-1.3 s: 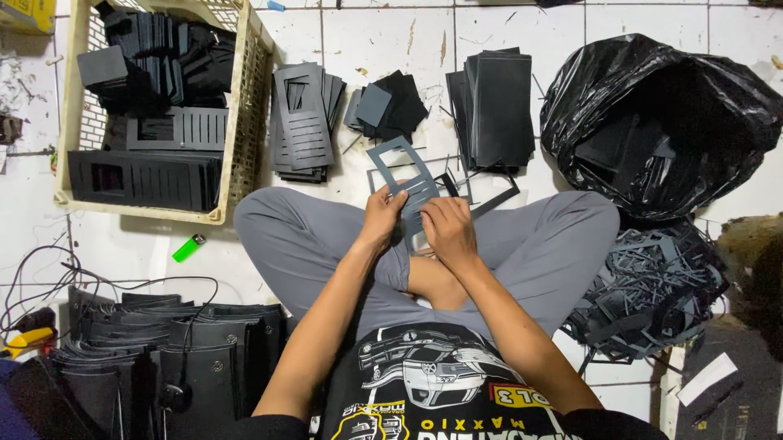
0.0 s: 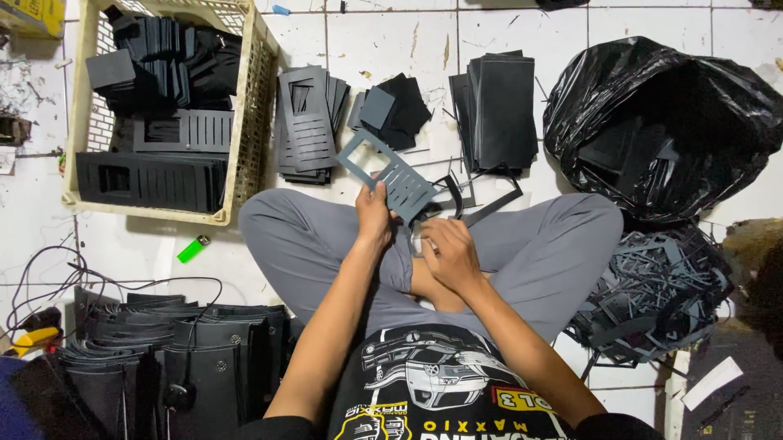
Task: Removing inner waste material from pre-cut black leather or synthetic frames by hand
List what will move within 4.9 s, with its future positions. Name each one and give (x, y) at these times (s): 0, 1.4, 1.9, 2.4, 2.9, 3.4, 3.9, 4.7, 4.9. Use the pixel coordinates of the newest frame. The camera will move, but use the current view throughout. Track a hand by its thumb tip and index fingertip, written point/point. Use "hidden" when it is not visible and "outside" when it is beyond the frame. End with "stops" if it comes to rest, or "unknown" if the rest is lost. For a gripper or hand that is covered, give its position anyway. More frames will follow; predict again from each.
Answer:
black slotted leather panel: (387, 175) (417, 184) (412, 175) (386, 192) (309, 112) (317, 111) (306, 122) stops
left hand: (379, 182)/(379, 175) (407, 187)/(412, 184) (396, 192)/(408, 188) (368, 197)/(359, 177) (290, 130)/(271, 117) (306, 136)/(295, 127) (384, 189)/(379, 188) (398, 187)/(389, 175) (401, 186)/(396, 178)
right hand: (421, 239)/(421, 236) (444, 231)/(450, 207) (396, 238)/(395, 211) (400, 214)/(407, 190) (339, 147)/(353, 129) (332, 171)/(336, 141) (455, 238)/(456, 212) (501, 143)/(536, 132) (499, 140)/(532, 132)

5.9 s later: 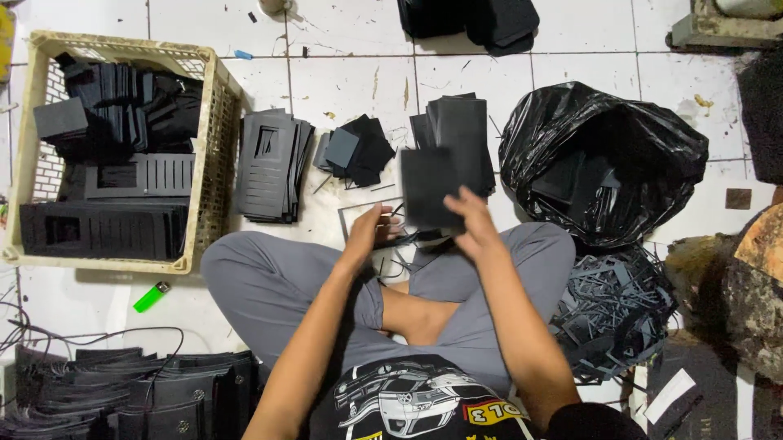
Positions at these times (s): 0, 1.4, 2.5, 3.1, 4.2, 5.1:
black slotted leather panel: (431, 189) (395, 258) (397, 269) (412, 281) (430, 257) (363, 218)
black leather border offcut: hidden hidden (428, 270) (440, 281) (385, 241) hidden
small black leather square cutout: hidden (388, 228) (345, 143) stops
left hand: (376, 204)/(389, 209) (387, 228)/(384, 240) (403, 223)/(391, 232) (421, 261)/(414, 271) (376, 220)/(347, 222) (360, 220)/(363, 230)
right hand: (447, 194)/(464, 187) (398, 236)/(403, 230) (428, 224)/(420, 229) (435, 216)/(427, 227) (454, 223)/(438, 231) (398, 246)/(408, 266)

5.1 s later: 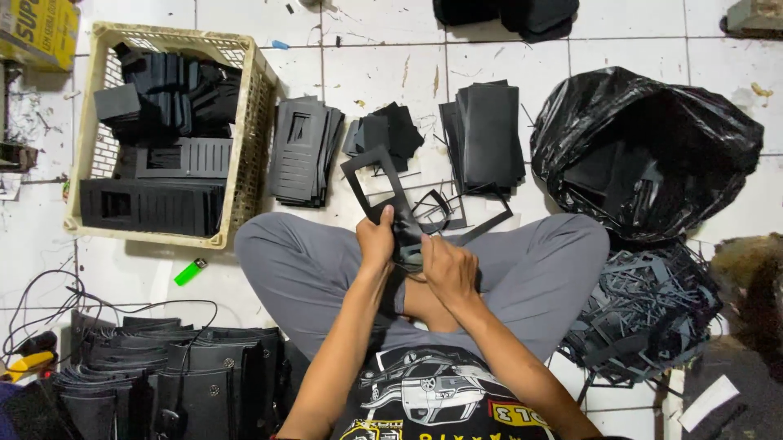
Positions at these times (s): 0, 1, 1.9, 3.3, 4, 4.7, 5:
black slotted leather panel: (389, 208) (390, 217) (359, 203) (441, 223) (302, 145) stops
black slotted leather panel: (492, 134) (492, 134) (492, 134) (492, 134) (486, 133) (447, 202) (424, 233)
left hand: (387, 211)/(390, 222) (413, 229)/(397, 224) (361, 196)/(355, 197) (422, 224)/(418, 219) (400, 220)/(403, 212) (403, 213)/(422, 222) (406, 216)/(408, 215)
right hand: (423, 236)/(432, 255) (423, 243)/(433, 249) (435, 264)/(448, 279) (452, 227)/(455, 215) (478, 173)/(507, 159) (460, 199)/(461, 190) (439, 239)/(433, 229)

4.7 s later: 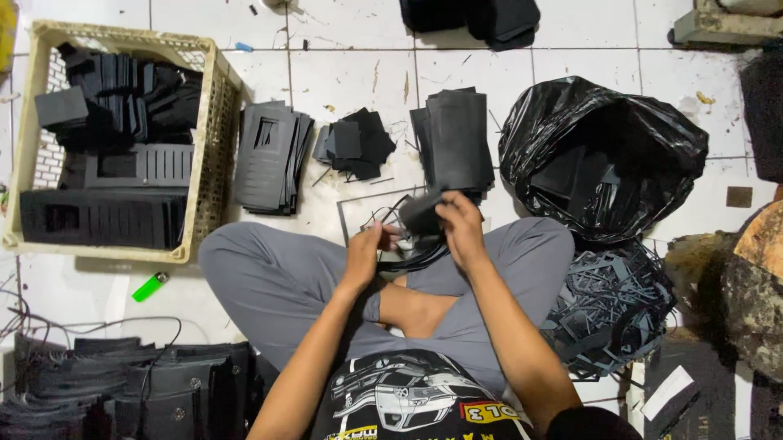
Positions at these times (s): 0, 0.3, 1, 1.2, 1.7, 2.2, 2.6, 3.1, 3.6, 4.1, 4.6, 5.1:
black slotted leather panel: (423, 213) (400, 243) (392, 230) (391, 230) (393, 233) (397, 237) (402, 239) (405, 244) (393, 240) stops
left hand: (377, 222)/(397, 230) (381, 224)/(383, 223) (398, 237)/(397, 235) (385, 230)/(384, 225) (396, 232)/(392, 230) (387, 224)/(383, 223) (397, 233)/(390, 234) stops
right hand: (436, 208)/(436, 199) (415, 248)/(409, 238) (407, 238)/(405, 236) (400, 233)/(400, 234) (399, 240)/(400, 236) (403, 239)/(404, 241) stops

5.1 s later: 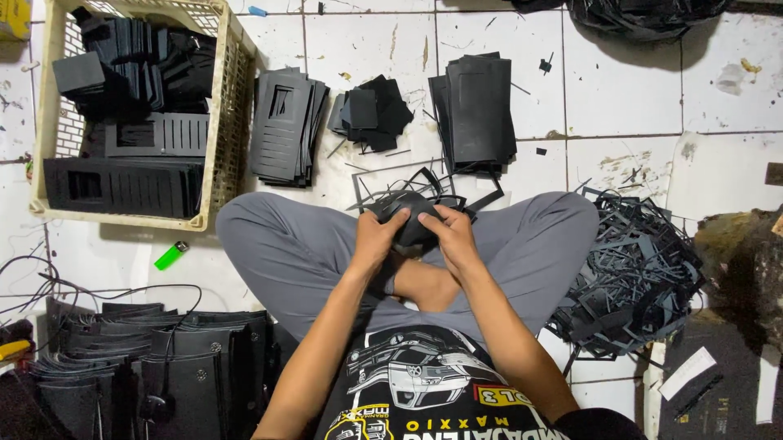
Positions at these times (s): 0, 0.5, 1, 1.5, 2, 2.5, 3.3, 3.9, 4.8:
black slotted leather panel: (410, 219) (406, 221) (409, 216) (407, 215) (404, 215) (410, 220) (395, 205) (419, 215) (425, 227)
right hand: (418, 216)/(416, 213) (421, 219)/(419, 215) (419, 219)/(417, 219) (424, 215)/(423, 219) (417, 215)/(412, 207) (439, 210)/(435, 208) (417, 221)/(411, 221) (432, 207)/(428, 206) (428, 209)/(434, 189)

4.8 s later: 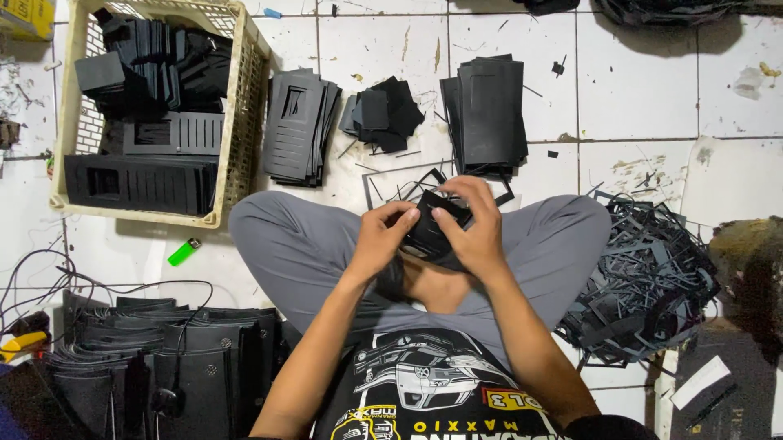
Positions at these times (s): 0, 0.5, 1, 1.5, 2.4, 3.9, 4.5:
black slotted leather panel: (432, 226) (418, 228) (423, 227) (421, 210) (409, 218) (411, 235) (413, 211)
left hand: (417, 214)/(419, 213) (415, 213)/(419, 213) (405, 207)/(410, 206) (394, 200)/(399, 197) (379, 202)/(389, 207) (390, 205)/(395, 218) (396, 208)/(399, 206)
right hand: (434, 208)/(441, 188) (421, 215)/(422, 212) (452, 204)/(447, 206) (436, 211)/(432, 211) (456, 206)/(453, 208) (430, 217)/(429, 220) (428, 216)/(424, 217)

